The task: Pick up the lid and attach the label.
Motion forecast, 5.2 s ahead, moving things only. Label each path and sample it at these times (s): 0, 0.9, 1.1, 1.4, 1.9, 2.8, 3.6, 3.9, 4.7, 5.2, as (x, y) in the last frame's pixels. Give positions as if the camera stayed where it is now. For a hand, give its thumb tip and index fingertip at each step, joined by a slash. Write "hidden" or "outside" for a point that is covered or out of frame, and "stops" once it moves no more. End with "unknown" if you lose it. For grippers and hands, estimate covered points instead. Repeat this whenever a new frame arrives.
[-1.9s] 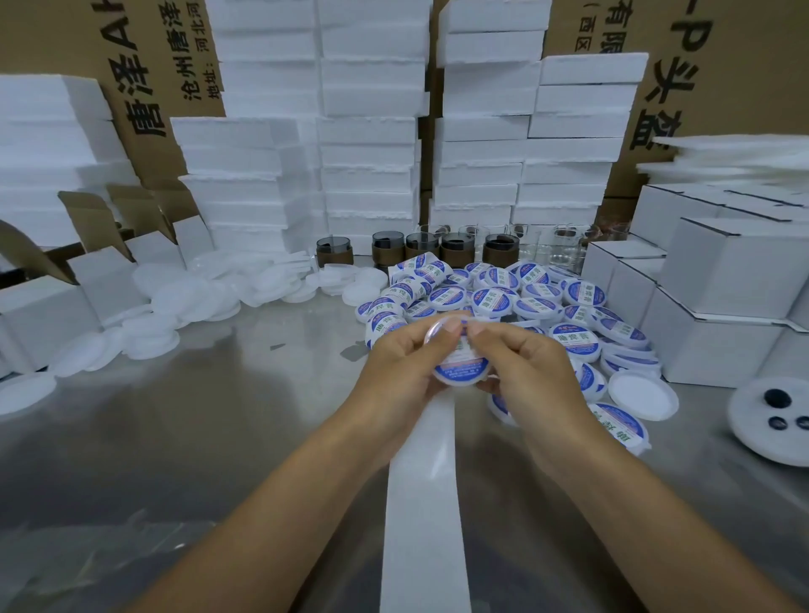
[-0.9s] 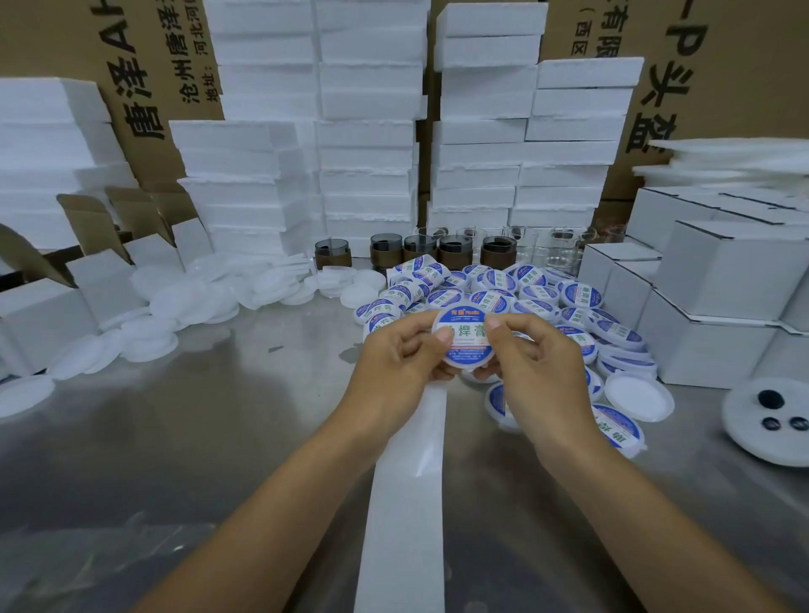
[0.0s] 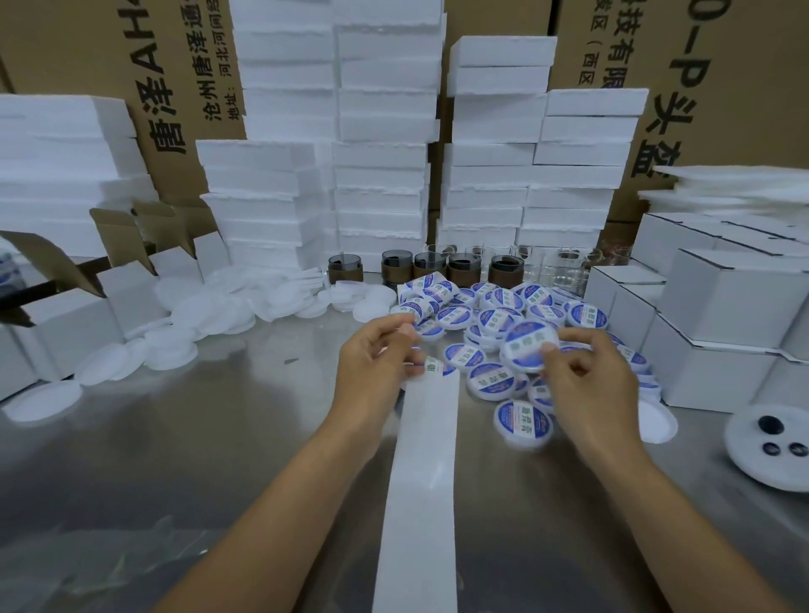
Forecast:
round white plastic lid: hidden hidden hidden (365, 316) (347, 313) (428, 357) (418, 395) (416, 385) stops
long white label backing strip: (421, 493) (421, 493) (421, 493) (421, 493) (421, 493) (421, 493) (476, 472) (464, 489) (443, 498) (449, 504)
round blue and white label: hidden hidden hidden hidden hidden hidden (479, 347) (466, 372) (466, 389) (465, 396)
left hand: (408, 329)/(416, 318) (376, 310)/(369, 313) (357, 317)/(367, 319) (367, 319)/(359, 329) (364, 302)/(367, 319) (440, 331)/(457, 330) (437, 360)/(454, 369) (449, 348)/(456, 355) (457, 368)/(465, 357) (455, 352)/(459, 360)
right hand: (546, 340)/(550, 335) (541, 391)/(548, 371) (539, 387)/(545, 373) (532, 361)/(534, 351) (537, 385)/(540, 379) (473, 345)/(466, 346) (488, 346)/(504, 342) (463, 377)/(474, 344) (461, 369)/(464, 356) (456, 383)/(464, 371)

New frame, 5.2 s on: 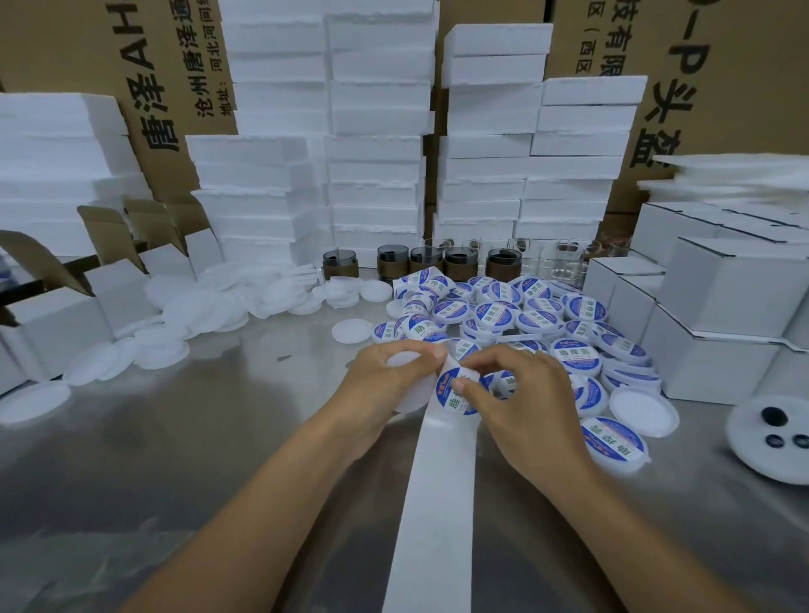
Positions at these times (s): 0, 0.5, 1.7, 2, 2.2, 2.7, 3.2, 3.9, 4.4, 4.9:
round white plastic lid: (411, 379) (392, 367) (359, 346) (407, 346) (424, 358) (430, 360) (437, 363) (445, 361) stops
long white label backing strip: (437, 503) (417, 496) (425, 498) stops
round blue and white label: (459, 391) (448, 384) (486, 334) (453, 342) (433, 363) (432, 360) (437, 364) (445, 361) stops
left hand: (448, 346)/(453, 354) (431, 345)/(417, 345) (351, 288)/(367, 309) (374, 279)/(429, 308) (383, 288)/(446, 321) (388, 290)/(448, 323) (454, 337)/(464, 328) (458, 337)/(471, 318) (453, 332)/(475, 323) (453, 331)/(470, 318)
right hand: (450, 378)/(458, 365) (456, 369)/(457, 373) (509, 323)/(507, 335) (472, 347)/(472, 339) (448, 366)/(449, 360) (443, 355)/(448, 355) (448, 350)/(453, 355) (458, 349)/(464, 354) (452, 350)/(487, 364) (456, 337)/(443, 353)

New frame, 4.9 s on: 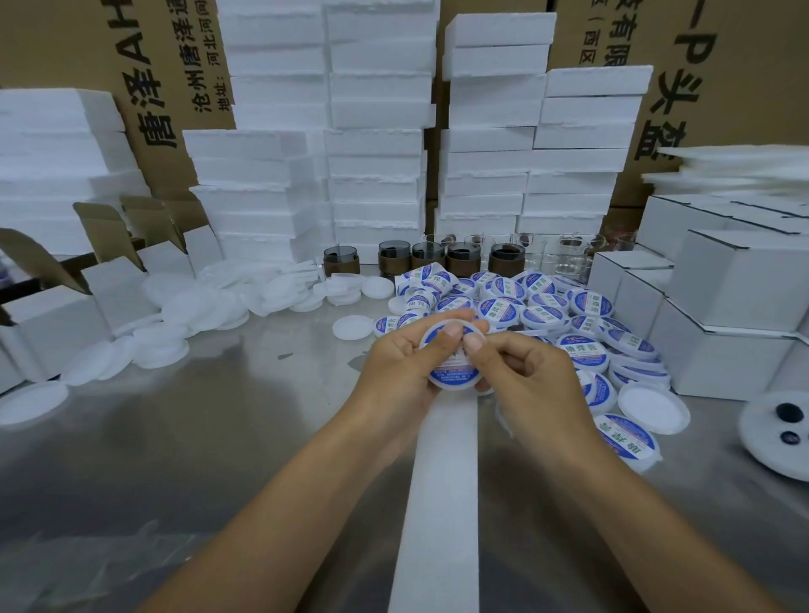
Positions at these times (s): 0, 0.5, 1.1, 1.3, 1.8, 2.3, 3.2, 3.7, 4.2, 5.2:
round white plastic lid: (454, 355) (469, 343) (463, 337) (459, 335) (551, 349) (531, 354) hidden hidden hidden hidden
round white plastic lid: (353, 327) (353, 327) (353, 327) (353, 327) (355, 325) (357, 324) (463, 347) (437, 333) (405, 354) (423, 374)
long white label backing strip: (441, 503) (441, 503) (441, 503) (441, 503) (441, 503) (441, 503) (441, 503) (441, 503) (461, 485) (444, 499)
round blue and white label: (454, 355) (469, 343) (463, 337) (459, 335) (551, 348) (531, 353) hidden hidden hidden hidden
left hand: (459, 327)/(475, 314) (473, 344)/(477, 330) (459, 335)/(469, 322) (453, 334)/(465, 321) (361, 325)/(366, 310) (352, 334)/(349, 320) (439, 312)/(464, 329) (440, 314)/(459, 309) (411, 322)/(425, 316) (461, 348)/(465, 351)
right hand: (462, 334)/(448, 350) (493, 318)/(490, 327) (478, 334)/(485, 316) (465, 344)/(479, 316) (552, 344)/(572, 313) (548, 335)/(561, 302) (476, 337)/(474, 330) (497, 318)/(479, 336) (484, 340)/(479, 362) (472, 358)/(474, 330)

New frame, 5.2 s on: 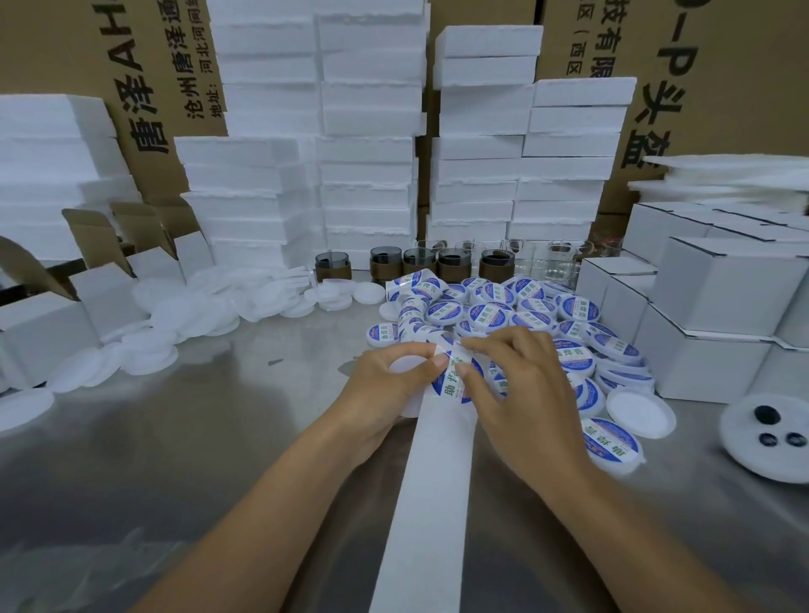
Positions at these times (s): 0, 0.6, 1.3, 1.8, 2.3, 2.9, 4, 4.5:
round white plastic lid: (410, 379) (410, 383) (407, 382) (420, 355) (430, 361) (436, 364) (440, 366) (446, 366)
long white label backing strip: (430, 503) (438, 504) (450, 491) (427, 501) stops
round blue and white label: (454, 378) (456, 387) (493, 336) (440, 351) (434, 360) (438, 364) (440, 366) (446, 366)
left hand: (449, 354)/(453, 356) (447, 353)/(453, 361) (440, 341)/(443, 362) (380, 288)/(444, 315) (381, 296)/(456, 324) (441, 340)/(463, 327) (439, 365)/(468, 331) (460, 366)/(473, 328)
right hand: (460, 363)/(462, 335) (462, 379)/(463, 373) (515, 337)/(525, 335) (464, 353)/(451, 356) (446, 355)/(444, 358) (447, 360)/(456, 365) (451, 358)/(457, 367) (456, 356)/(465, 365)

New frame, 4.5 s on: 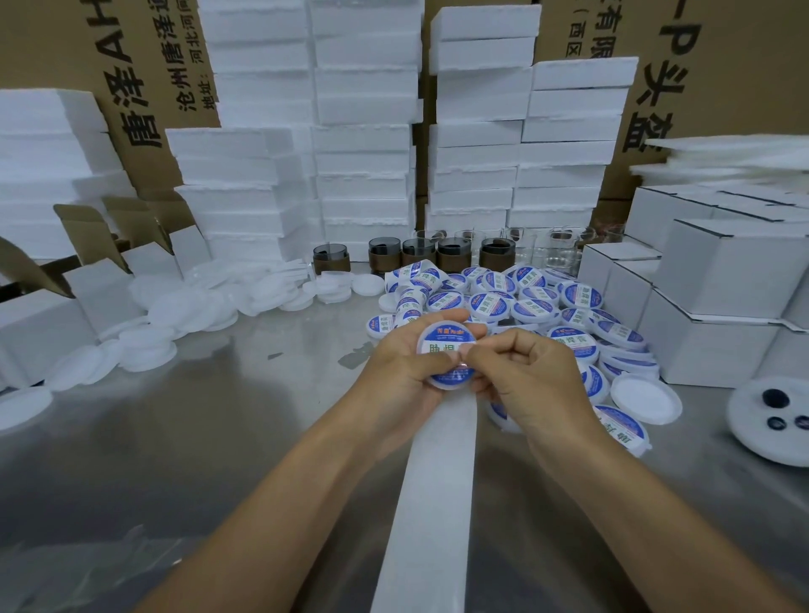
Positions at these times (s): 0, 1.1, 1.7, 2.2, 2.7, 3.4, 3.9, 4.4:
round white plastic lid: (447, 355) (441, 347) (461, 324) (471, 325) hidden hidden hidden hidden
round white plastic lid: hidden hidden hidden hidden hidden hidden (434, 278) (455, 334)
round blue and white label: (447, 355) (441, 347) (461, 324) (471, 325) hidden hidden hidden hidden
left hand: (462, 355)/(475, 317) (446, 315)/(462, 305) (469, 345)/(467, 311) (437, 320)/(455, 316) (337, 299)/(344, 291) (248, 297)/(223, 275) (428, 283)/(438, 271) (426, 325)/(444, 300)
right hand: (457, 345)/(467, 354) (447, 333)/(439, 339) (484, 314)/(482, 303) (489, 320)/(491, 305) (557, 322)/(562, 332) (518, 370)/(527, 366) (506, 333)/(514, 331) (475, 334)/(475, 313)

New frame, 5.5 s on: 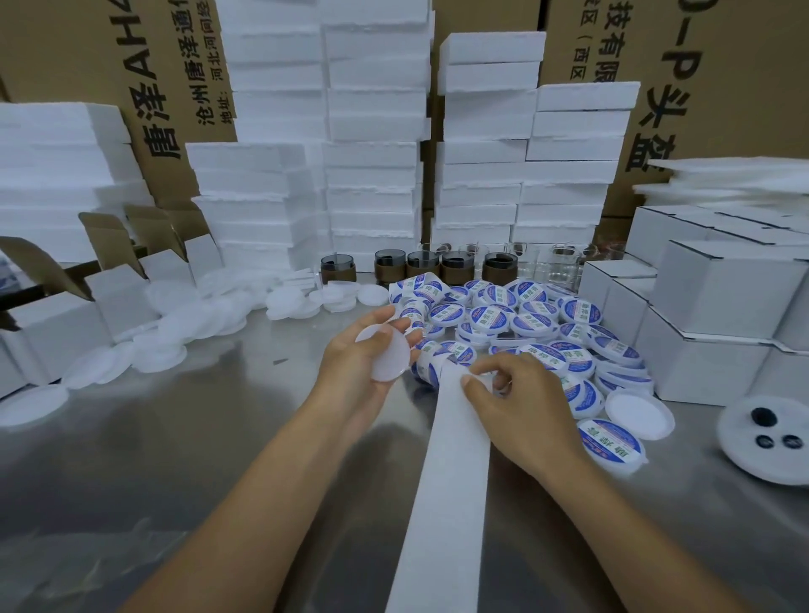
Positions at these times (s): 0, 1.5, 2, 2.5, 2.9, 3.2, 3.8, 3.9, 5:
round white plastic lid: (383, 353) (394, 372) hidden hidden hidden (403, 395) (399, 377) (397, 376) (416, 358)
long white label backing strip: (447, 493) (486, 494) (459, 491) (433, 488) (413, 485) (428, 491) (431, 495) (433, 496) (415, 494)
round blue and white label: hidden (442, 380) (437, 378) (432, 376) (429, 374) (440, 371) (444, 387) (445, 384) (424, 357)
left hand: (392, 329)/(398, 309) (437, 332)/(431, 348) unknown
right hand: (464, 370)/(469, 359) (425, 398)/(431, 415) unknown

